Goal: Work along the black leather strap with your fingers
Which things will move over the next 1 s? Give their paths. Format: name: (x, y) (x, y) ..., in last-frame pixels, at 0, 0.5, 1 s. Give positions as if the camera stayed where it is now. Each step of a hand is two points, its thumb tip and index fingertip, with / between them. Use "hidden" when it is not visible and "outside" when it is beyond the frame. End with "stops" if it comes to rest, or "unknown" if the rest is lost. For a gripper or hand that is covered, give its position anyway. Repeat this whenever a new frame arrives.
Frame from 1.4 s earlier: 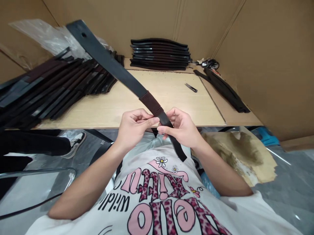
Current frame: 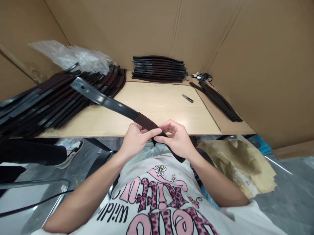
curved black strap with brown wrapped grip: (145, 121) (144, 117) (123, 104)
left hand: (163, 130)/(158, 132) (159, 125)/(155, 127) (138, 109)/(135, 111)
right hand: (154, 138)/(160, 131) (160, 134)/(163, 126) (179, 178)/(170, 164)

